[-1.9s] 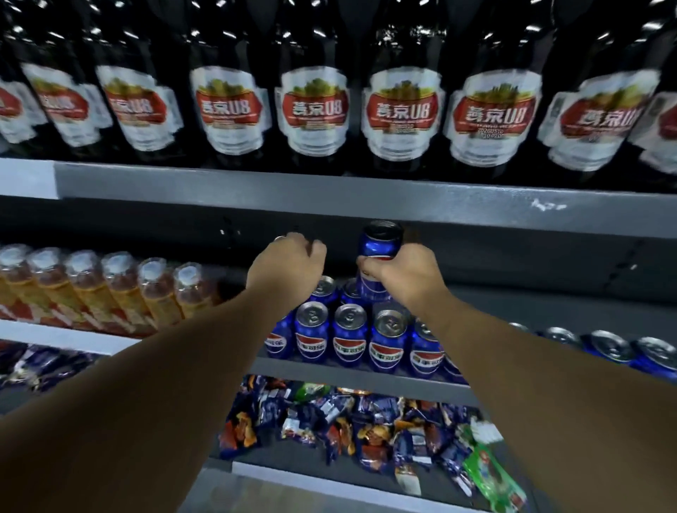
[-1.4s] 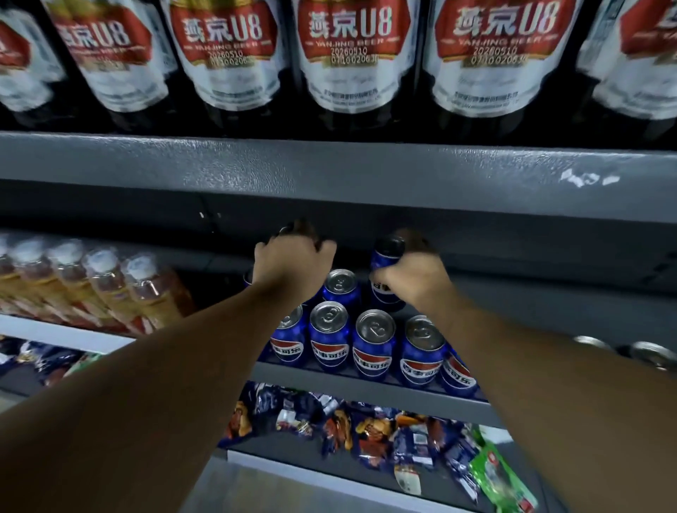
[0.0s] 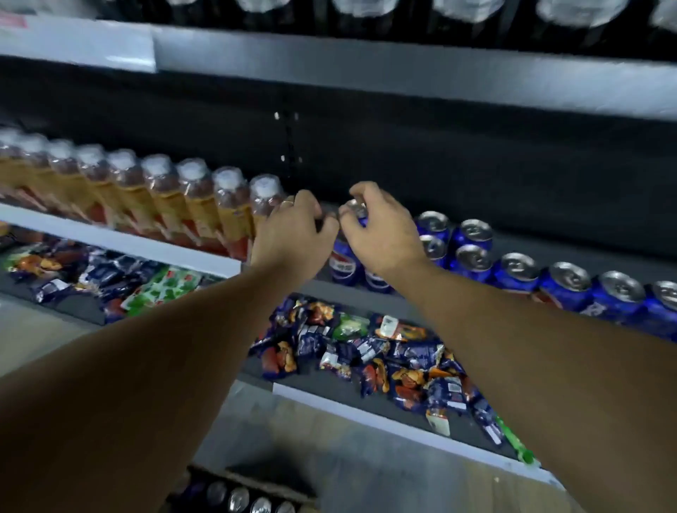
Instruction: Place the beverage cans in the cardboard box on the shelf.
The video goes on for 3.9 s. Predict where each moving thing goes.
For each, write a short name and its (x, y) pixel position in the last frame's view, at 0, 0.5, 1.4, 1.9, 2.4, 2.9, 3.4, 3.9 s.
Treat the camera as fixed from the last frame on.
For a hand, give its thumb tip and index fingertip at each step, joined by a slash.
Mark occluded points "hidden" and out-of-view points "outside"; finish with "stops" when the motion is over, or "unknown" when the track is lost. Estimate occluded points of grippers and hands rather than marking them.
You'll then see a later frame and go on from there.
blue Pepsi can: hidden outside hidden hidden outside (126, 477) outside (594, 189)
left hand: (330, 213)/(318, 214) (189, 406)/(178, 410) outside outside outside (186, 439)/(176, 418) (189, 243)/(174, 252) (461, 157)/(419, 186)
right hand: (342, 207)/(350, 193) (199, 402)/(212, 388) outside outside (242, 495)/(242, 490) (173, 432)/(172, 392) (96, 291)/(163, 236) (518, 192)/(559, 158)

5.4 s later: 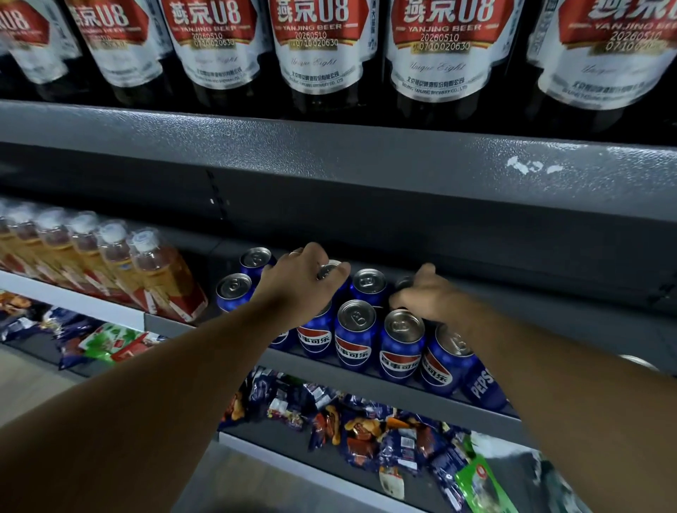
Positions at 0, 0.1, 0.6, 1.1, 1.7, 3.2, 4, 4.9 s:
blue Pepsi can: outside outside outside outside outside outside outside (452, 296)
left hand: (346, 263)/(326, 270) (345, 263)/(325, 270) (332, 256)/(312, 261) (172, 290)/(166, 286) (16, 495)/(15, 490) outside outside (331, 246)/(311, 229)
right hand: (391, 301)/(417, 281) (392, 303)/(417, 281) (364, 247)/(391, 250) (196, 257)/(236, 240) (2, 476)/(42, 452) outside outside (433, 278)/(484, 255)

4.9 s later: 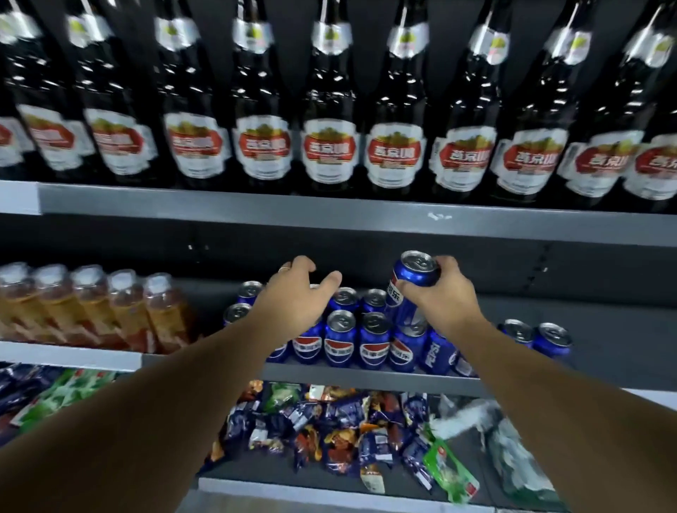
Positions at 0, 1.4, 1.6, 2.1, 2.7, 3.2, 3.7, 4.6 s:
left hand: (336, 267)/(314, 260) (354, 286)/(331, 282) (355, 285)/(331, 281) (342, 276)/(319, 272) (109, 352)/(95, 355) outside outside outside
right hand: (397, 280)/(422, 264) (392, 308)/(406, 285) (392, 307)/(405, 285) (378, 274)/(391, 275) (160, 328)/(190, 308) outside outside outside

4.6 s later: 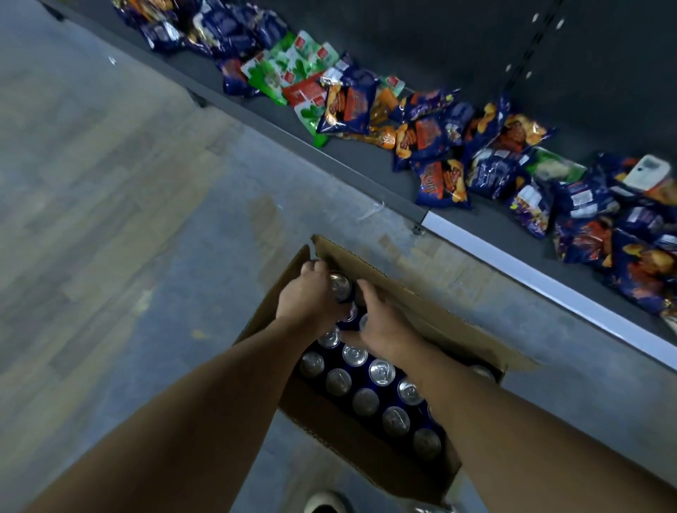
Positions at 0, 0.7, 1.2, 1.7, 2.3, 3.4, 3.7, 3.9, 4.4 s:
blue Pepsi can: (342, 296) (563, 111) hidden hidden hidden hidden hidden hidden hidden
left hand: (354, 306)/(326, 268) (645, 130)/(509, 86) unknown
right hand: (336, 332)/(354, 277) (483, 168)/(525, 87) unknown

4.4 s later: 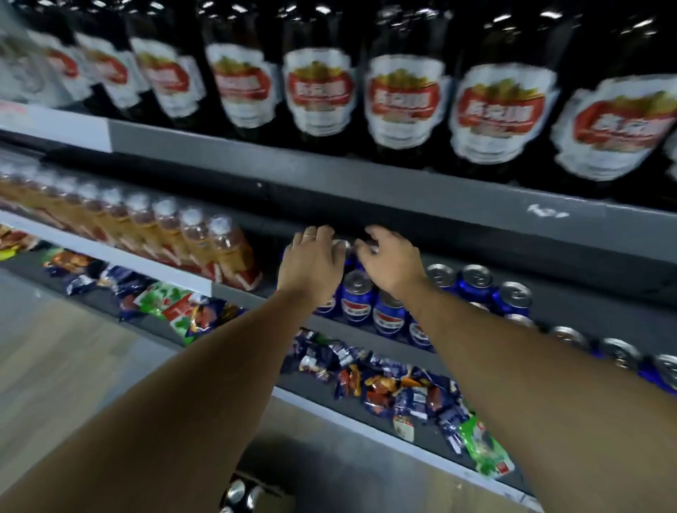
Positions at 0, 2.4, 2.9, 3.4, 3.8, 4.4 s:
blue Pepsi can: hidden (198, 480) (117, 347) (312, 244) (554, 280) (565, 298)
right hand: (357, 242)/(365, 231) (196, 458)/(203, 456) (146, 361)/(144, 321) (310, 255)/(353, 225) (534, 259)/(538, 257) (543, 305)/(554, 314)

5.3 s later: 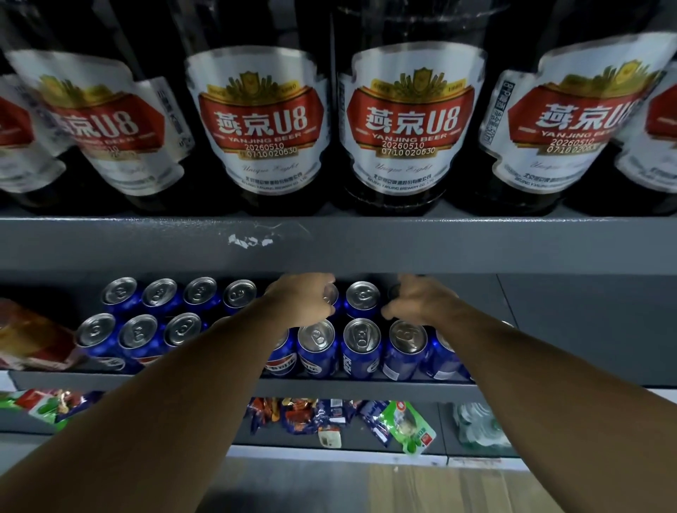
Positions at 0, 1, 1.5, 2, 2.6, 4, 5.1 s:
blue Pepsi can: (395, 296) (315, 349) stops
left hand: (332, 307)/(330, 273) (66, 329)/(56, 297) outside outside outside outside outside
right hand: (383, 314)/(397, 294) (81, 307)/(136, 267) outside outside outside outside outside

